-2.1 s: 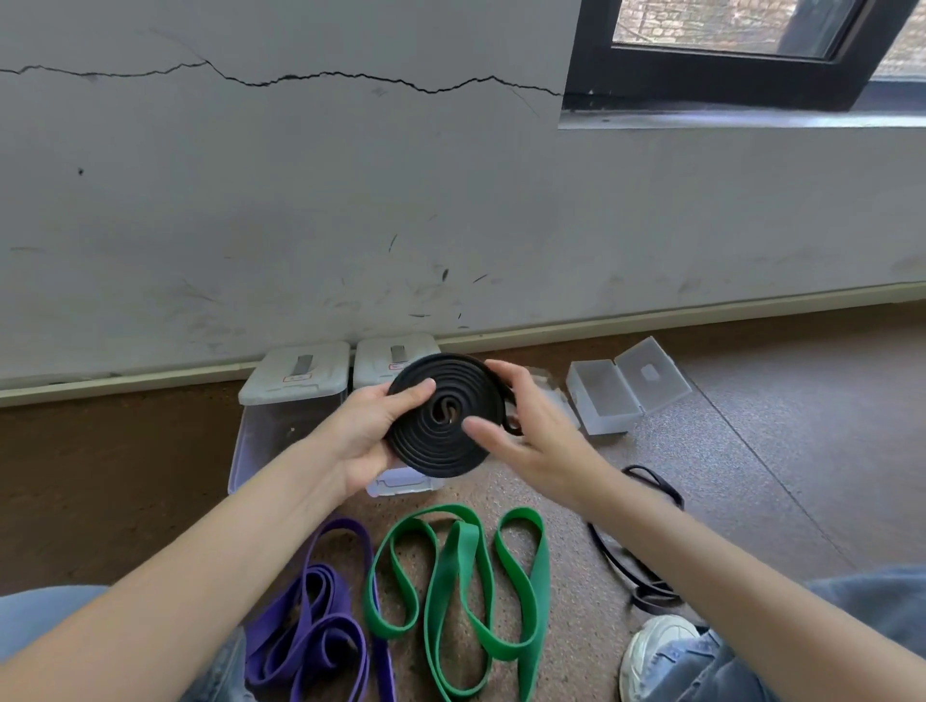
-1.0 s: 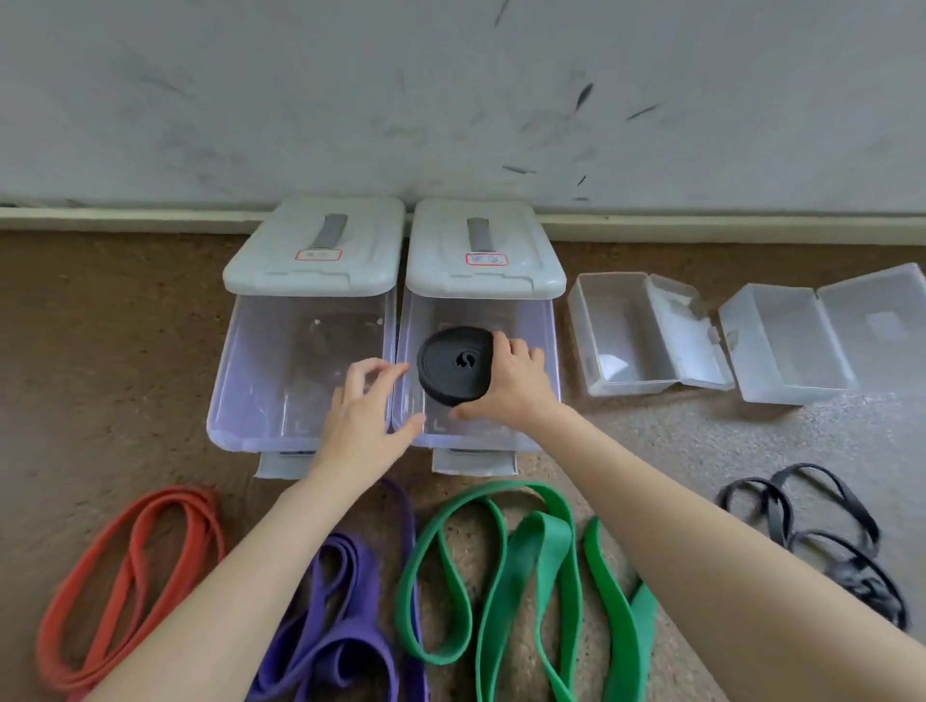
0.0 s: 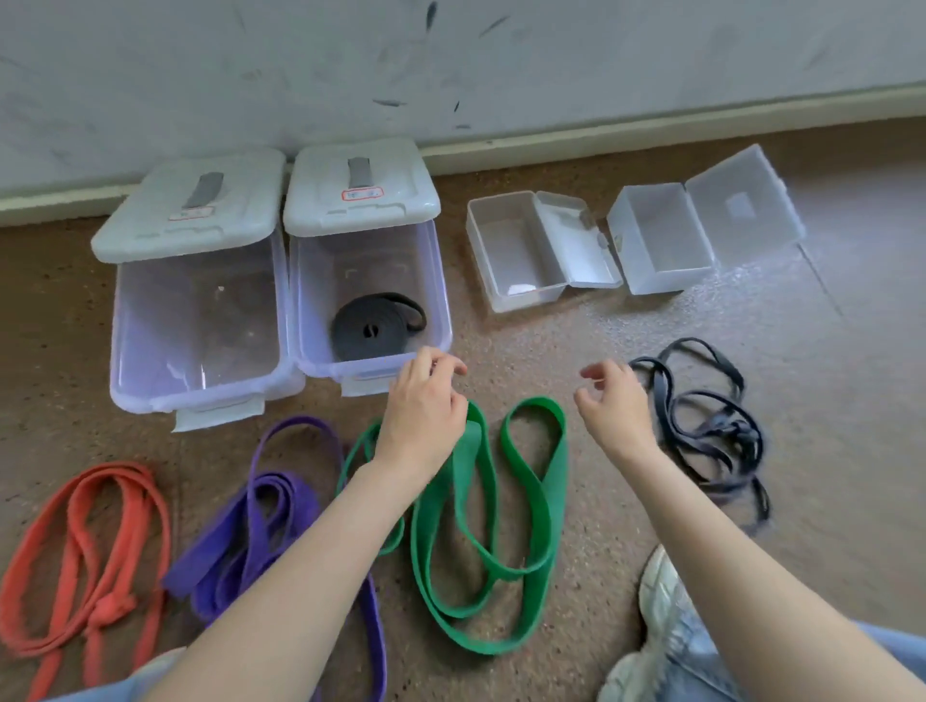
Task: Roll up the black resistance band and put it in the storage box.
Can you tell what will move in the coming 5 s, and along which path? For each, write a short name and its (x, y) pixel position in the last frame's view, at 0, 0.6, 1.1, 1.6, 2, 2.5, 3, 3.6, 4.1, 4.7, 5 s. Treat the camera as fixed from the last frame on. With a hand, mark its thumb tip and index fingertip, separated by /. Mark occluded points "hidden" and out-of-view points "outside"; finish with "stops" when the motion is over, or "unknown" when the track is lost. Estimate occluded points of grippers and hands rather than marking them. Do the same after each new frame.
knotted black resistance band: (705, 427) (658, 444) (619, 458) (557, 507) (543, 491) (553, 610) (623, 579) (590, 582) (676, 542) (675, 603) (734, 595)
left hand: (447, 388)/(458, 369) (570, 468)/(554, 382) (625, 456)/(626, 496) unknown
right hand: (583, 389)/(586, 375) (584, 425)/(578, 434) (721, 343)/(687, 376) outside unknown

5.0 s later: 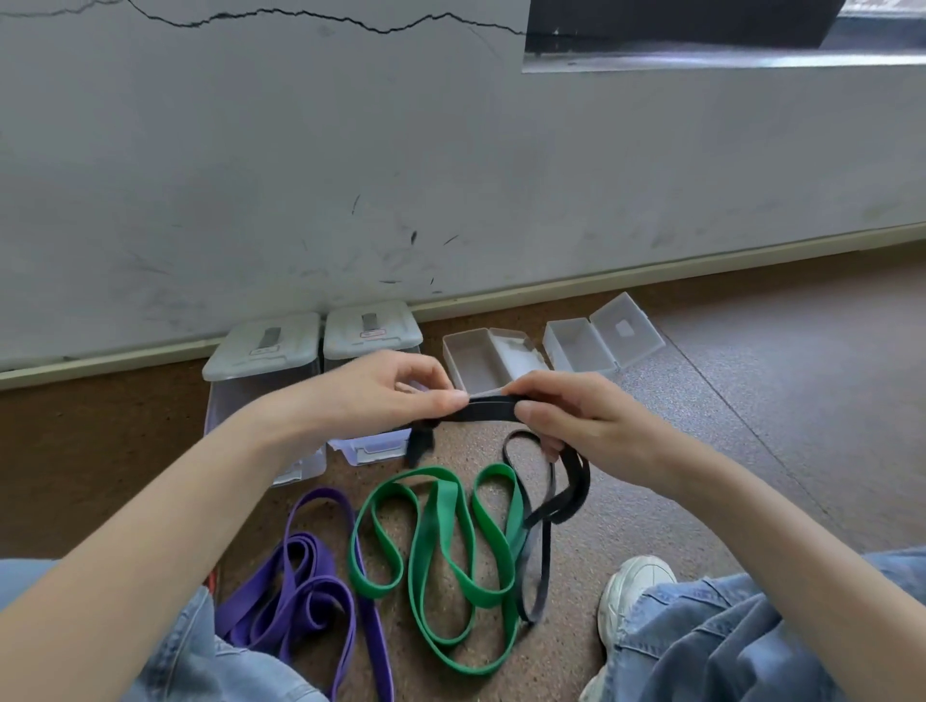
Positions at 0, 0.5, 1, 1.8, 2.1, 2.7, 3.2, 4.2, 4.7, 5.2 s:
knotted black resistance band: (535, 456) (503, 479) (499, 404) (494, 373) (488, 392) (502, 406) (473, 399) (499, 429) (497, 380) (470, 387)
left hand: (474, 398)/(461, 408) (504, 404)/(478, 405) (461, 377)/(458, 381) (464, 319)/(460, 336) (494, 345)/(488, 365) (483, 420)/(471, 424) (475, 420)/(476, 419) (501, 337)/(487, 380) (506, 345)/(480, 380) (485, 353)/(490, 344)
right hand: (513, 405)/(495, 414) (484, 437)/(468, 415) (510, 418)/(495, 404) (513, 431)/(498, 420) (493, 440)/(462, 411) (497, 393)/(481, 389) (498, 410)/(512, 429) (504, 416)/(500, 416) (492, 408)/(517, 421) (492, 398)/(525, 421)

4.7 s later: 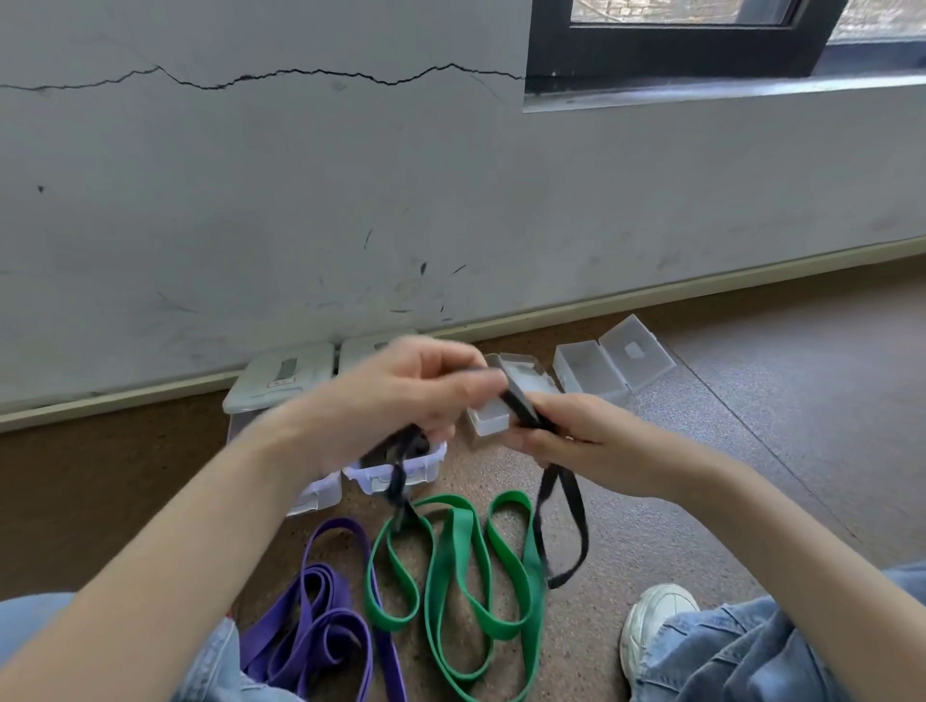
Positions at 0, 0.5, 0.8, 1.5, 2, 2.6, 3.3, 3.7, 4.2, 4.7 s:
knotted black resistance band: (506, 412) (481, 420) (487, 463) (507, 455) (475, 483) (459, 471) (441, 431) (443, 450) (391, 445) (418, 495)
left hand: (513, 381)/(490, 414) (494, 388)/(499, 379) (529, 406)/(508, 426) (502, 377)/(499, 424) (496, 385)/(498, 421) (510, 402)/(497, 446) (441, 321)/(421, 341) (392, 324)/(361, 340) (341, 345)/(324, 357) (423, 447)/(411, 465)
right hand: (502, 439)/(527, 452) (502, 429)/(534, 452) (502, 433)/(513, 458) (513, 431)/(498, 446) (533, 444)/(511, 458) (502, 455)/(504, 460) (538, 466)/(528, 465) (565, 403)/(550, 397) (568, 458)/(584, 454) (558, 380)/(556, 365)

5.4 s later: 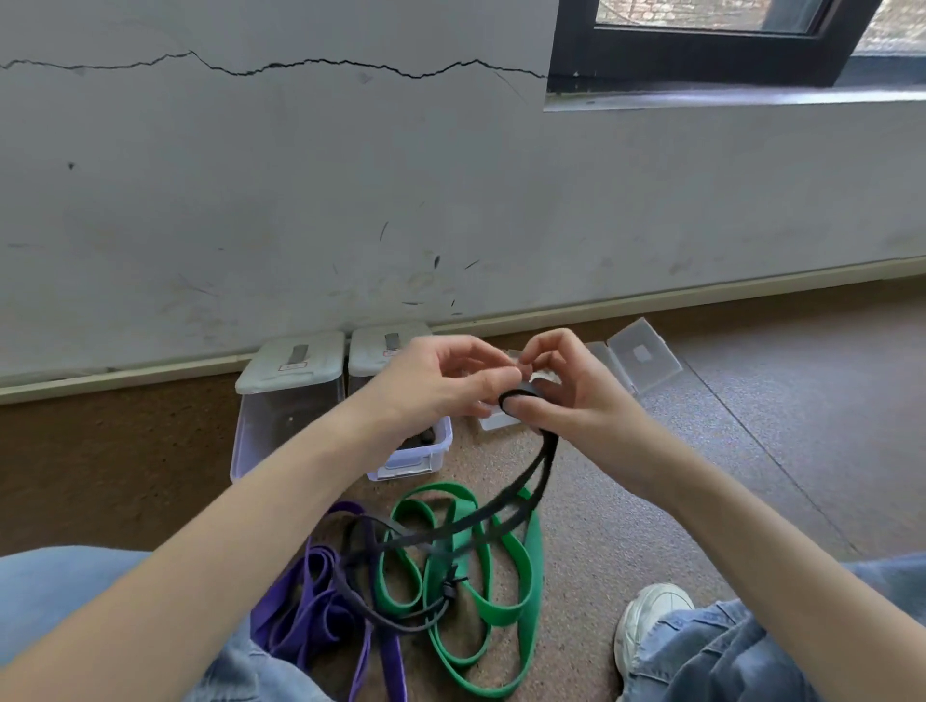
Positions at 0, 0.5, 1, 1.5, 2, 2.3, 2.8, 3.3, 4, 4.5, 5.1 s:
knotted black resistance band: (463, 521) (459, 503) (459, 504) (470, 495) (477, 506) (467, 472) (467, 467) (463, 452) (480, 431) (463, 342) (449, 384)
left hand: (518, 376)/(524, 374) (492, 353)/(499, 350) (510, 410)/(505, 398) (490, 368)/(499, 366) (500, 408)/(512, 385) (499, 356)/(507, 345) (480, 384)/(480, 357) (486, 408)/(486, 394) (482, 415)/(489, 391) (440, 314)/(449, 294) (442, 372)/(462, 359)
right hand: (503, 404)/(516, 369) (496, 394)/(511, 358) (496, 397)/(488, 380) (484, 390)/(497, 357) (501, 399)/(493, 368) (506, 373)/(512, 345) (490, 384)/(479, 342) (484, 384)/(448, 368) (484, 388)/(456, 371) (515, 321)/(508, 310) (500, 351)/(514, 336)

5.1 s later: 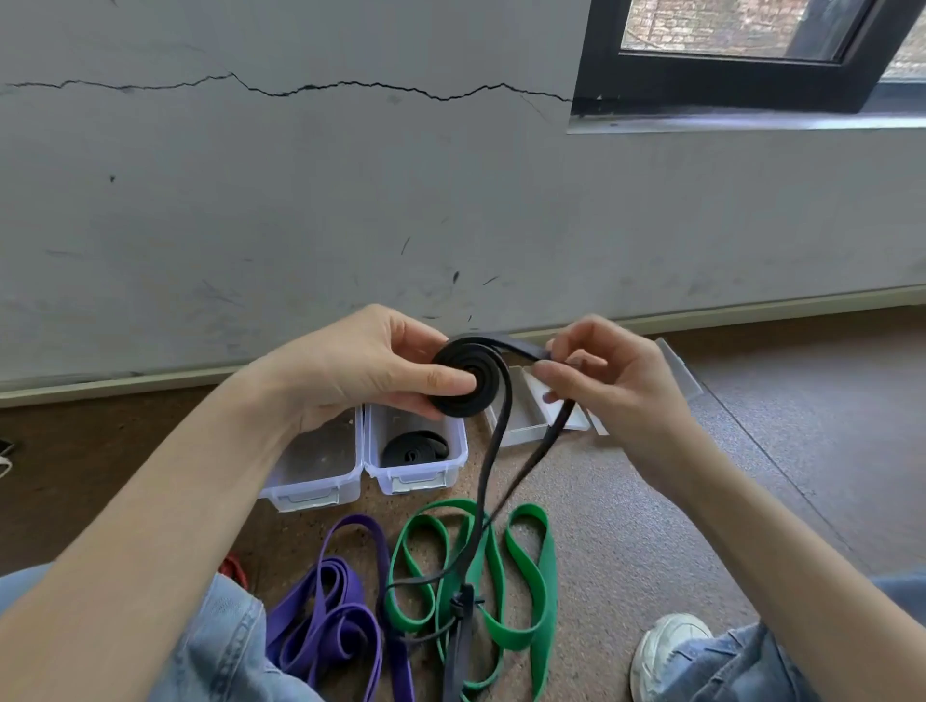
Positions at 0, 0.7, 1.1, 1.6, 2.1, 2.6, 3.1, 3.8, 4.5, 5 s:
knotted black resistance band: (480, 405) (494, 365) (499, 409) (491, 363) (486, 371) (483, 329) (494, 386) (488, 379) (506, 407) (461, 336)
left hand: (476, 394)/(493, 380) (504, 344)/(501, 328) (507, 408)/(511, 391) (490, 338)/(498, 331) (502, 371)/(502, 349) (494, 308)/(492, 306) (504, 360)/(509, 350) (507, 341)/(507, 352) (510, 392)/(509, 395) (456, 292)/(463, 306)
right hand: (532, 374)/(546, 359) (513, 357)/(526, 338) (517, 386)/(508, 367) (507, 385)/(526, 356) (522, 357)/(504, 318) (498, 362)/(524, 348) (524, 364)/(513, 330) (532, 368)/(523, 345) (530, 369)/(501, 340) (516, 370)/(529, 351)

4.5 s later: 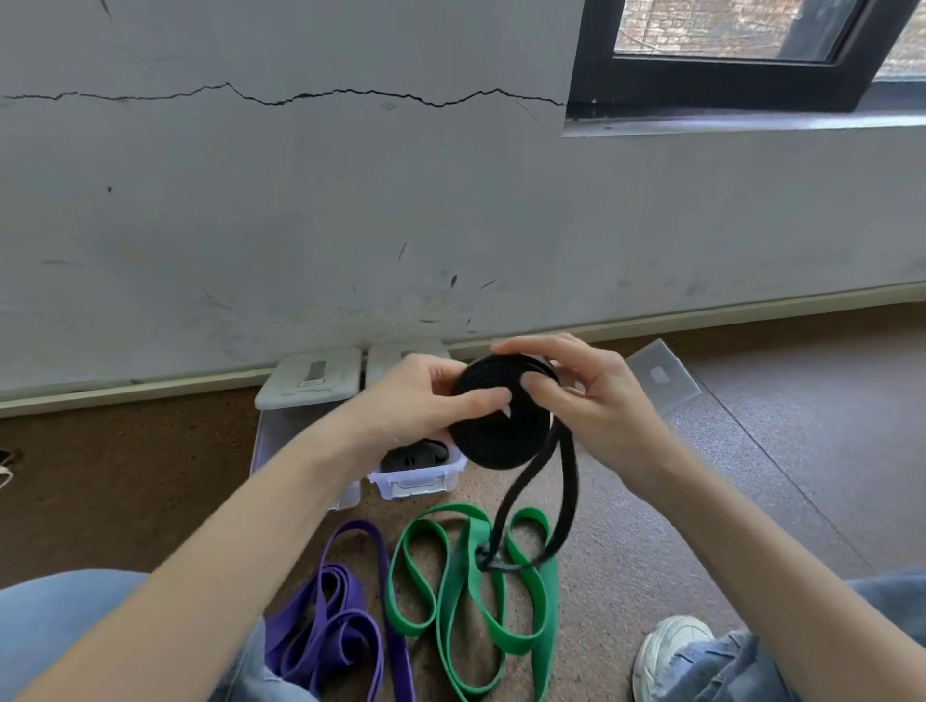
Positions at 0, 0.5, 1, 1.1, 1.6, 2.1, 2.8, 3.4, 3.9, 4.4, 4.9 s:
knotted black resistance band: (502, 415) (456, 345) (503, 362) (483, 398) (455, 419) (457, 381) (444, 362) (464, 431) (434, 374) (437, 405) (454, 372)
left hand: (506, 400)/(505, 403) (451, 301)/(458, 315) (497, 334)/(492, 329) (514, 350)/(503, 343) (497, 354)/(475, 379) (468, 303)/(458, 343) (432, 296)/(430, 329) (495, 367)/(499, 385) (435, 301)/(436, 332) (487, 349)/(469, 363) (429, 304)/(448, 336)
right hand: (526, 377)/(496, 349) (511, 379)/(524, 359) (512, 385)/(528, 350) (500, 410)/(511, 371) (528, 380)/(513, 370) (493, 394)/(508, 363) (500, 383)/(500, 375) (503, 399)/(497, 381) (496, 387)/(496, 392) (489, 400)/(478, 365) (493, 387)/(510, 370)

